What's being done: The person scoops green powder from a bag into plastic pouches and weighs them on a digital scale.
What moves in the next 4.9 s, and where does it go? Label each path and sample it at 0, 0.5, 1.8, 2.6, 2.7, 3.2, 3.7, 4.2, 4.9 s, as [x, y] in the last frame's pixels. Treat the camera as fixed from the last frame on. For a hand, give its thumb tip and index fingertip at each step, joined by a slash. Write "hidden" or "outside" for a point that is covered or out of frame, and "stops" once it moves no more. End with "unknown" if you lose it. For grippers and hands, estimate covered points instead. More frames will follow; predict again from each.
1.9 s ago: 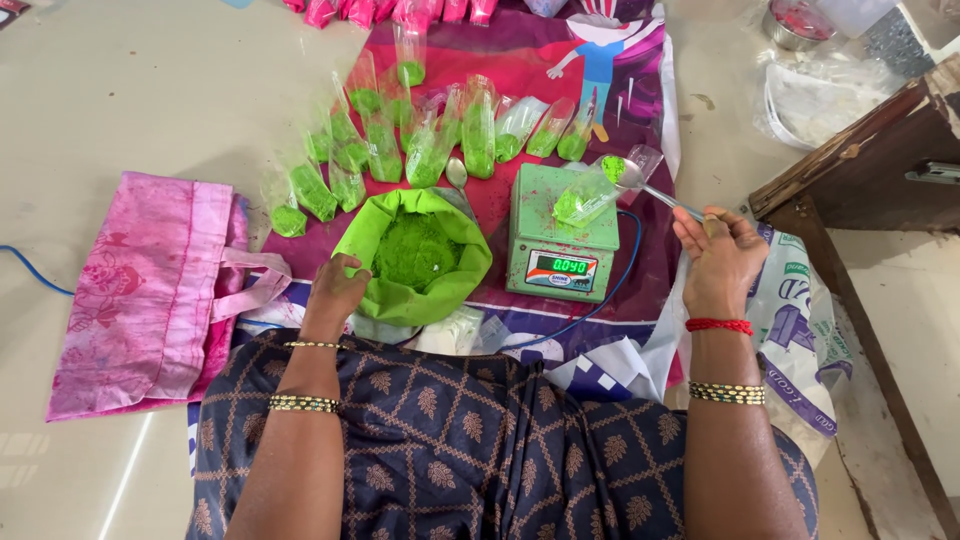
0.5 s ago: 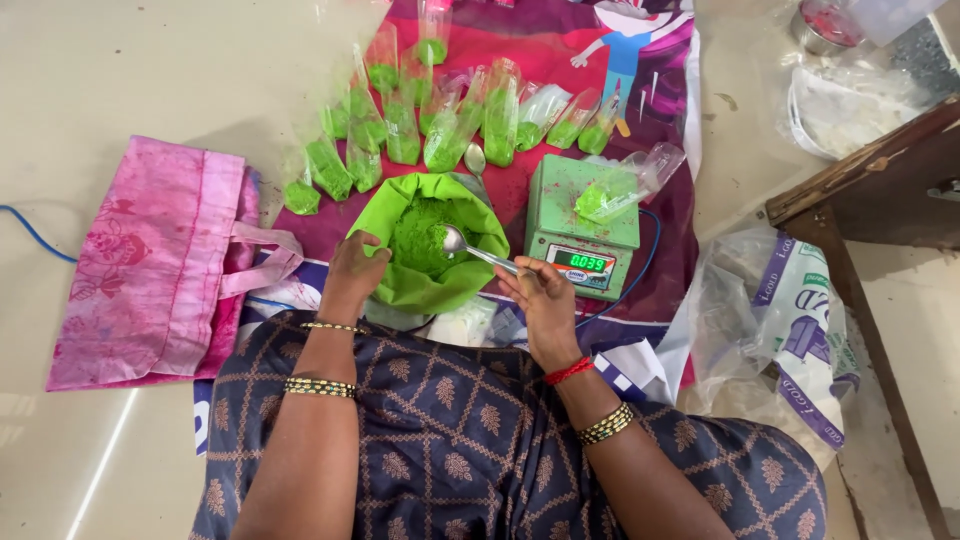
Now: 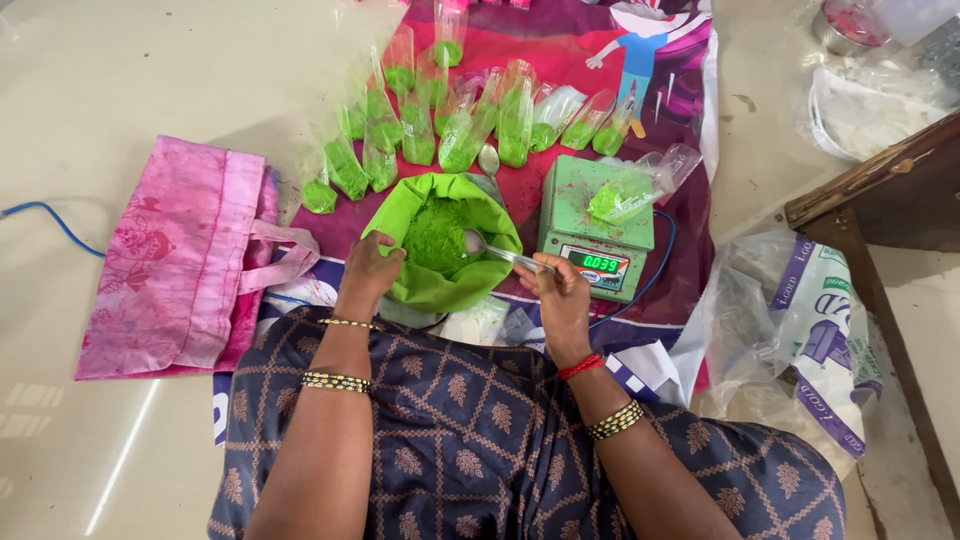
steel spoon: [506, 255] [500, 259] [709, 198] [690, 197] [684, 202] [713, 191] [559, 231] [491, 258] [476, 264]
right hand: [540, 264]/[532, 255] [545, 270]/[537, 264] [738, 227]/[735, 213] [714, 229]/[706, 215] [714, 231]/[707, 217] [750, 219]/[742, 209] [602, 246]/[600, 233] [533, 274]/[526, 264] [513, 283]/[505, 270]

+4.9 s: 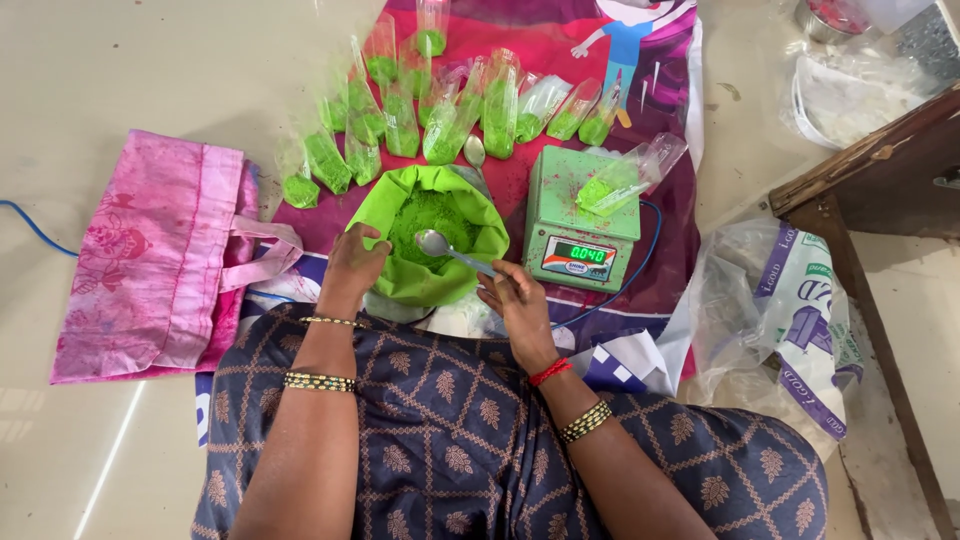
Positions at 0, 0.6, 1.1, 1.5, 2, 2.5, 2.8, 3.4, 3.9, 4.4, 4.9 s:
steel spoon: [462, 258] [436, 245] stops
clear pouch of green powder: [614, 186] [610, 190] [623, 205] [535, 289] [528, 289] [524, 283] [545, 277] [528, 282] [477, 246] [331, 167] [323, 175]
left hand: [387, 245]/[373, 234] [386, 246]/[373, 236] [390, 246]/[376, 236] [386, 252]/[374, 240] [370, 237]/[363, 224] [365, 242]/[363, 228] [367, 245]/[363, 230] [374, 242]/[369, 228] [296, 226]/[275, 215] [308, 231]/[292, 218] [330, 232]/[324, 218]
right hand: [499, 277]/[491, 264] [642, 183]/[652, 164] [650, 182]/[640, 183] [557, 286]/[551, 274] [537, 304]/[549, 276] [544, 288]/[544, 259] [558, 276]/[556, 246] [531, 299]/[544, 266] [485, 237]/[475, 234] [343, 170]/[338, 155] [532, 304]/[524, 297]

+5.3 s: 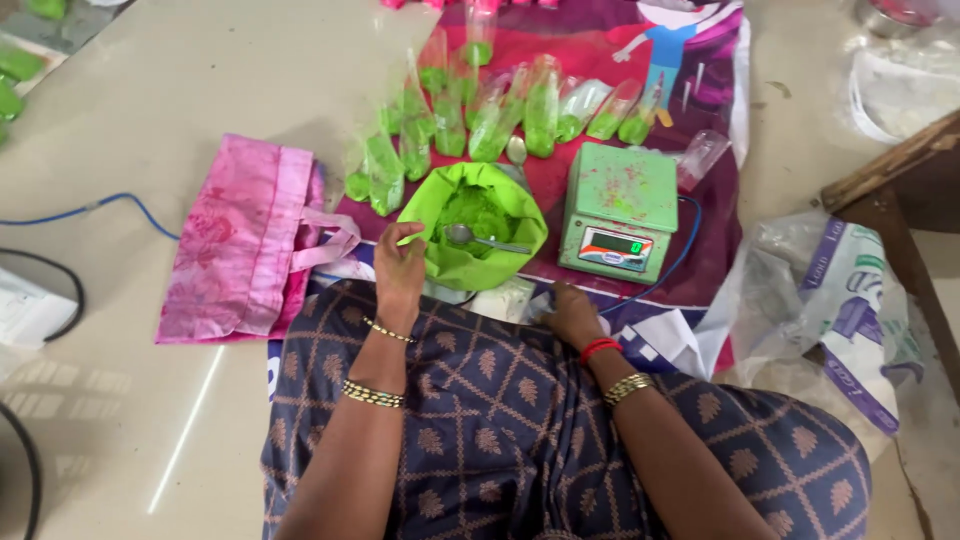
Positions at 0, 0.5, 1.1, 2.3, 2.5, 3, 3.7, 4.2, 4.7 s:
clear plastic pouch: hidden [559, 274] [529, 272] [566, 292] [570, 295] [563, 292] [559, 272] stops
left hand: [422, 244]/[420, 229] [465, 240]/[466, 241] [528, 250]/[535, 253] [569, 284]/[566, 277] [571, 278]/[569, 274] [569, 276]/[568, 279] [526, 237]/[541, 239] [521, 237]/[534, 237] [526, 235]/[543, 231]
right hand: [534, 318]/[549, 287] [582, 256]/[580, 253] [555, 326]/[545, 304] [584, 286]/[583, 272] [592, 279]/[588, 273] [573, 296]/[571, 288] [558, 308]/[545, 283] [556, 300]/[555, 237] [551, 309]/[550, 252]

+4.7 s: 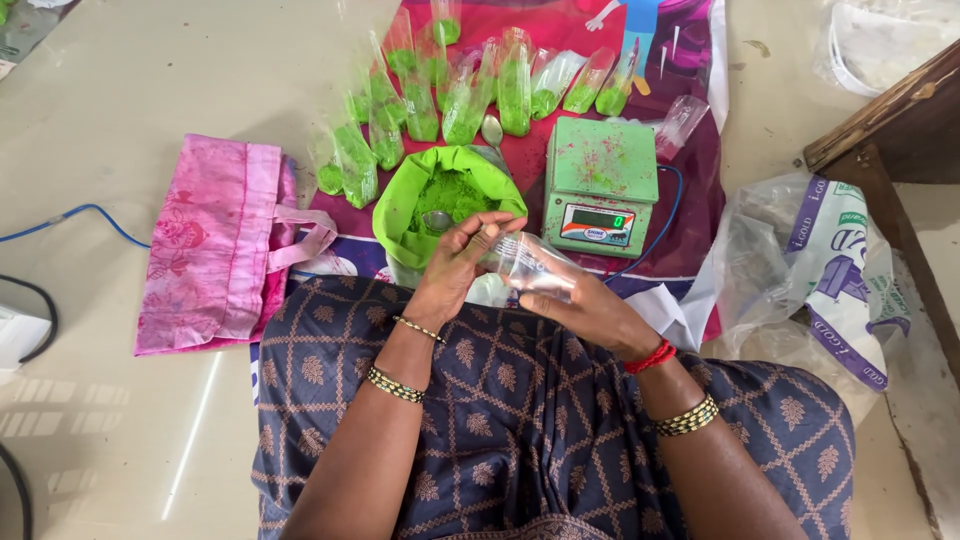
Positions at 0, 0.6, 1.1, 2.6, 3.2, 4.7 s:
steel spoon: [450, 224] [450, 224] [450, 224] [475, 245] [485, 236] [498, 217]
clear plastic pouch: [526, 262] [551, 260] [535, 282] [408, 157] [419, 165] [424, 164]
left hand: [493, 225]/[512, 219] [505, 252]/[521, 241] [533, 319]/[543, 217] [436, 183]/[383, 153] [443, 196]/[399, 168] [448, 198]/[397, 161]
right hand: [522, 301]/[520, 241] [554, 292]/[527, 272] [552, 325]/[531, 315] [510, 253]/[521, 242] [501, 236]/[505, 235] [521, 235]/[504, 215]

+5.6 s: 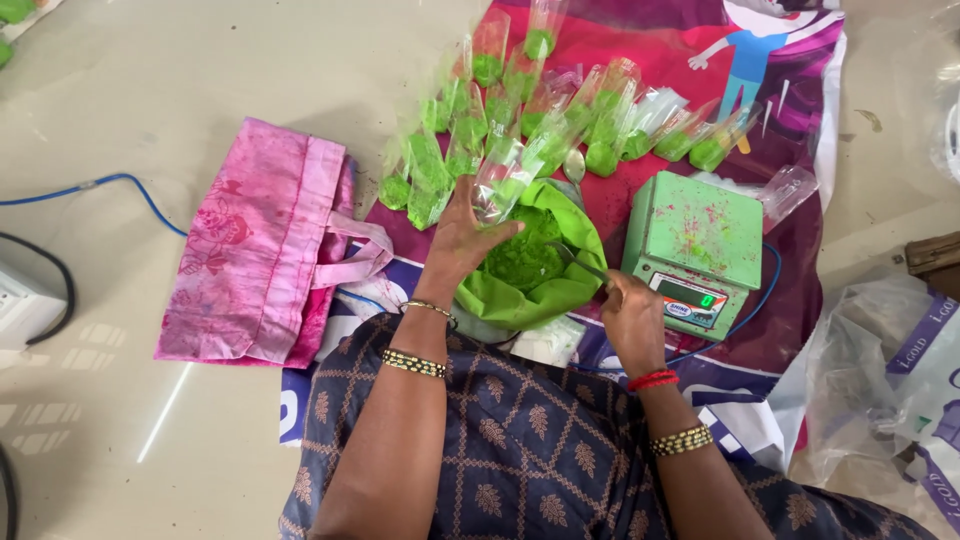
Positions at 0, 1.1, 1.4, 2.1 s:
steel spoon: [585, 266] [549, 248] [550, 249] [573, 270]
clear plastic pouch: [504, 179] [504, 181] [505, 182] [485, 165]
left hand: [520, 230]/[463, 173] [524, 225]/[462, 168] [524, 226]/[463, 169] [518, 203]/[480, 165]
right hand: [619, 292]/[607, 270] [546, 275]/[543, 269] [549, 275]/[548, 273] [485, 259]/[482, 251]

